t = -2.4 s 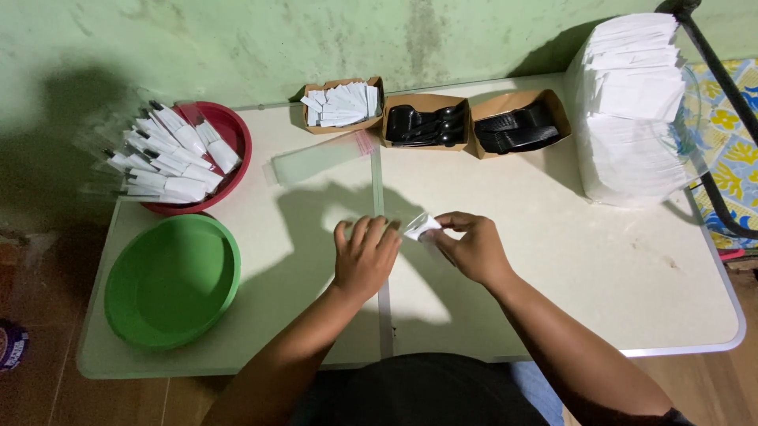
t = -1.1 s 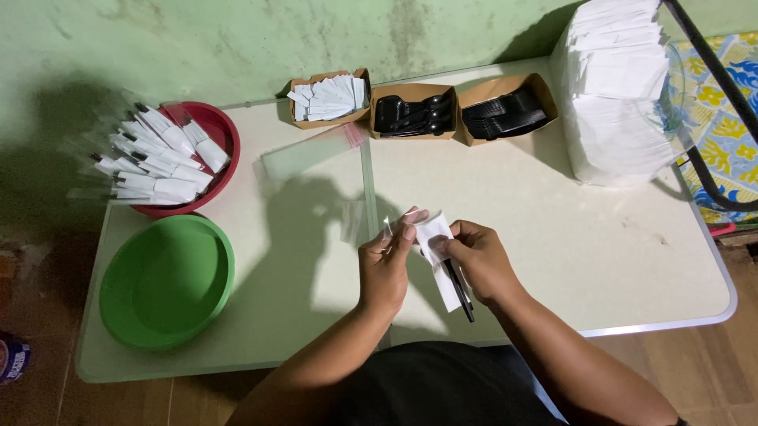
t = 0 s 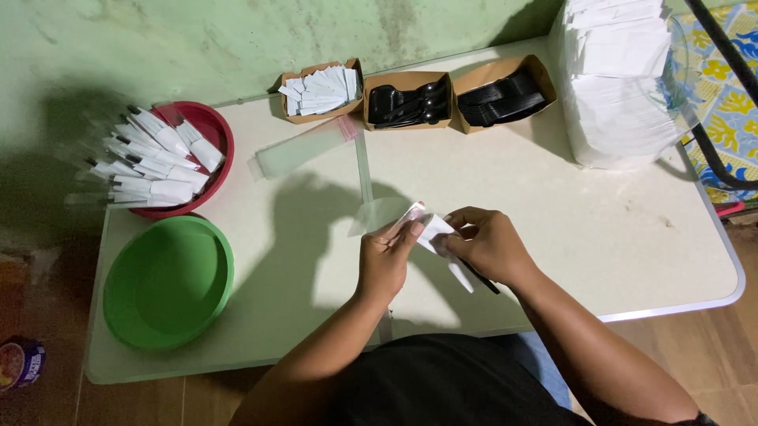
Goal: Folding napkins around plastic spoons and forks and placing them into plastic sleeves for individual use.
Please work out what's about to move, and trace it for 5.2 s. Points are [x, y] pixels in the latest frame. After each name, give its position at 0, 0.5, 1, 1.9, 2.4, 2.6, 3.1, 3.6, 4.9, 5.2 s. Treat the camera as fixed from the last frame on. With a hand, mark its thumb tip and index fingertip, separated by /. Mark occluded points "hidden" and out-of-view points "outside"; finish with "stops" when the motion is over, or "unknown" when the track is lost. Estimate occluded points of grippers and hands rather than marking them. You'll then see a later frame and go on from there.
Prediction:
napkin-wrapped black cutlery: [448, 246] [420, 233] [394, 224] [382, 230] [381, 228] [380, 231] [377, 231] stops
clear plastic sleeve: [385, 215] [365, 215] [327, 204] [340, 214] [326, 204] [337, 211] [335, 216] [359, 222] [371, 229] [378, 232]
left hand: [422, 224]/[423, 209] [396, 220]/[387, 193] [357, 207]/[350, 187] [366, 222]/[352, 198] [339, 203]/[330, 179] [321, 198]/[321, 178] [316, 196]/[324, 182] [344, 201]/[347, 190] [338, 200]/[340, 182] [348, 206]/[355, 191]
right hand: [447, 246]/[447, 239] [423, 260]/[429, 223] [434, 252]/[434, 227] [427, 246]/[425, 244] [430, 253]/[427, 250] [429, 256]/[426, 252] [424, 256]/[422, 252] [420, 244]/[417, 242] [416, 254]/[411, 256] [420, 258]/[415, 256]

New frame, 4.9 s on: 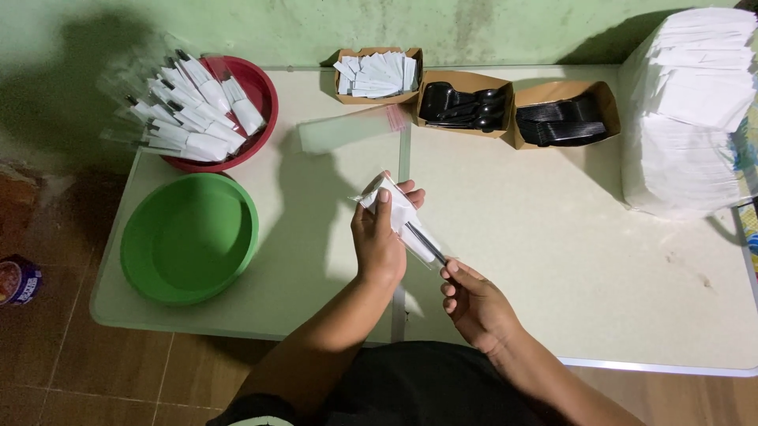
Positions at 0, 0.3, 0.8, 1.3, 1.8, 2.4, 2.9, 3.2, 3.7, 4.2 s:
napkin-wrapped black cutlery: [407, 225] [411, 229] [433, 214] [436, 216] [427, 219] [425, 217] [420, 219] [394, 205] [381, 212] [384, 215]
clear plastic sleeve: [410, 228] [415, 232] [438, 216] [438, 218] [432, 223] [430, 222] [433, 223] [407, 207] [391, 215] [394, 220]
left hand: [385, 192]/[387, 174] [394, 200]/[400, 186] [381, 201]/[383, 192] [395, 208]/[394, 201] [393, 205]/[397, 206] [407, 217]/[414, 211] [388, 210]/[408, 197] [362, 204]/[376, 182] [357, 208]/[368, 189] [359, 209]/[375, 190]
right hand: [449, 262]/[443, 264] [451, 267]/[446, 264] [487, 247]/[479, 243] [487, 253]/[478, 250] [480, 257]/[471, 254] [470, 260]/[464, 258] [481, 246]/[476, 246] [475, 211]/[455, 208] [411, 86]/[412, 91] [407, 76]/[408, 81]

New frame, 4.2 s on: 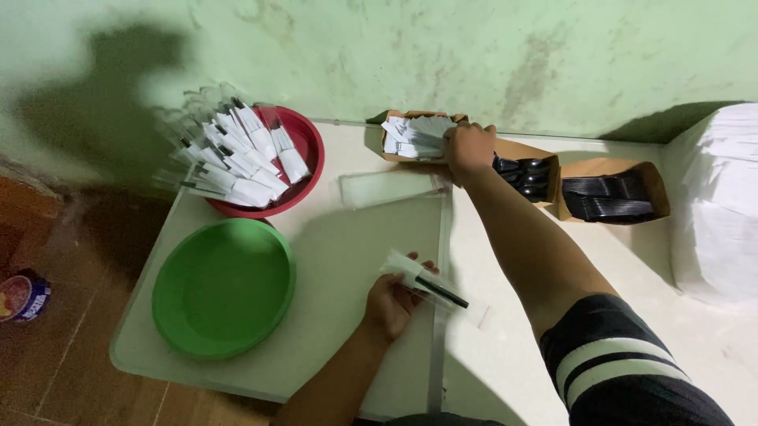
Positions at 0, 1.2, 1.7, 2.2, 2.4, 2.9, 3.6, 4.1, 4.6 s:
napkin-wrapped black cutlery: [424, 282] [429, 301] [447, 319] [475, 351] [484, 354] [476, 372] [276, 142] [278, 135] [266, 119]
clear plastic sleeve: [435, 289] [442, 307] [463, 328] [494, 361] [504, 366] [493, 380] [273, 137] [274, 127] [260, 114]
small white paper packet: [448, 140] [533, 351] [517, 354] [508, 369] [510, 373] [497, 383] hidden hidden hidden
left hand: [399, 274]/[415, 255] [392, 308]/[407, 272] [416, 328]/[432, 288] [453, 357]/[469, 319] [464, 362]/[481, 322] [475, 389]/[470, 380] [295, 158]/[282, 162] [289, 142]/[271, 145] [277, 125]/[243, 127]
right hand: [452, 143]/[452, 147] [562, 365]/[562, 378] [557, 369]/[559, 383] [530, 384]/[562, 389] [529, 394]/[545, 378] [534, 401]/[535, 383] [534, 375]/[534, 367] [530, 376]/[527, 368] [529, 377]/[525, 369]

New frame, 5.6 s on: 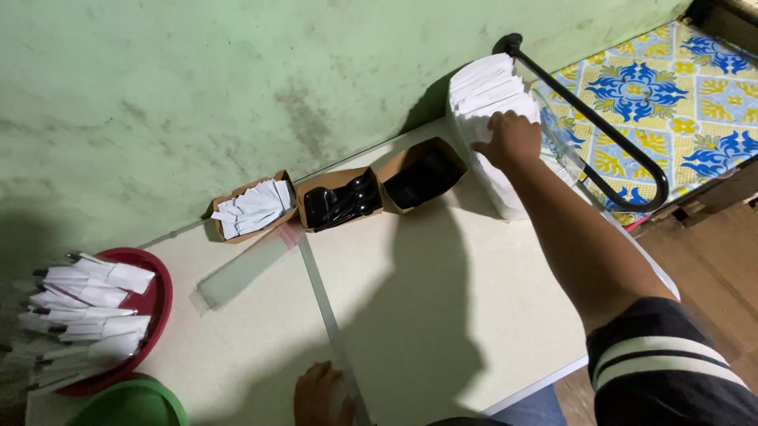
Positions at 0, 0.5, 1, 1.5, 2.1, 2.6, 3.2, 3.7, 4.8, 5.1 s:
white paper napkin: [503, 121] [413, 203] [354, 366] [350, 365] [368, 349] [368, 330] [384, 348] [387, 338] stops
left hand: [355, 392]/[345, 372] [353, 367]/[334, 339] [357, 346]/[346, 361] [338, 375]/[341, 388] [349, 373]/[340, 389] [338, 337]/[341, 345] [338, 327]/[343, 319] [338, 326]/[338, 314] [365, 353]/[357, 361] [358, 338]/[351, 351]
right hand: [469, 146]/[492, 131] [437, 203]/[428, 204] [369, 368]/[371, 358] [419, 286]/[387, 283] [380, 347]/[376, 333] [385, 327]/[390, 330] [399, 305]/[389, 303] [400, 302]/[389, 294] [405, 313]/[408, 314] [410, 325]/[417, 316]

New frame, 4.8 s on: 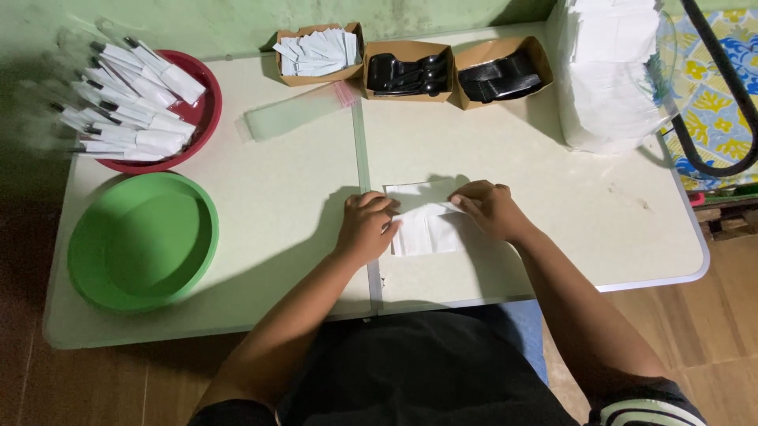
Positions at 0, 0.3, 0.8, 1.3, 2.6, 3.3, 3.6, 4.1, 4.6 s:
white paper napkin: [424, 219] [425, 219] [423, 214] [419, 213] [421, 210] [413, 213] [415, 210] [417, 190] [431, 191]
left hand: [400, 224]/[390, 228] [396, 211]/[385, 219] [395, 207]/[387, 210] [392, 209]/[389, 196] [392, 208]/[389, 199] [397, 203]/[395, 189] [394, 201]/[391, 188] [402, 208]/[392, 176] [404, 228]/[405, 225]
right hand: [454, 199]/[454, 204] [454, 211]/[461, 209] [454, 206]/[460, 203] [451, 204]/[462, 200] [434, 235]/[456, 194] [436, 207]/[446, 182] [438, 196]/[439, 191] [444, 186]/[443, 185] [430, 228]/[428, 221]

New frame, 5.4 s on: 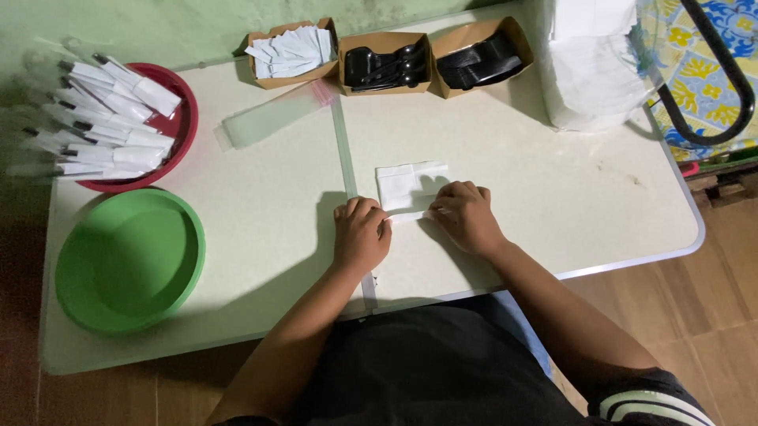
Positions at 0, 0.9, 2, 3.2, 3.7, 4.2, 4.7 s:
white paper napkin: [413, 192] [410, 194] [406, 187] [412, 189] [413, 191] [401, 202] [406, 209]
left hand: [387, 221]/[385, 221] [382, 225]/[380, 226] [387, 225]/[392, 221] [380, 184]/[370, 180] [373, 186]/[376, 181] [373, 189]/[382, 182] [380, 200]/[387, 196]
right hand: [436, 216]/[435, 210] [450, 210]/[457, 207] [403, 261]/[404, 216] [400, 256]/[410, 218] [399, 248]/[411, 221] [414, 192]/[403, 166] [408, 180]/[407, 182]

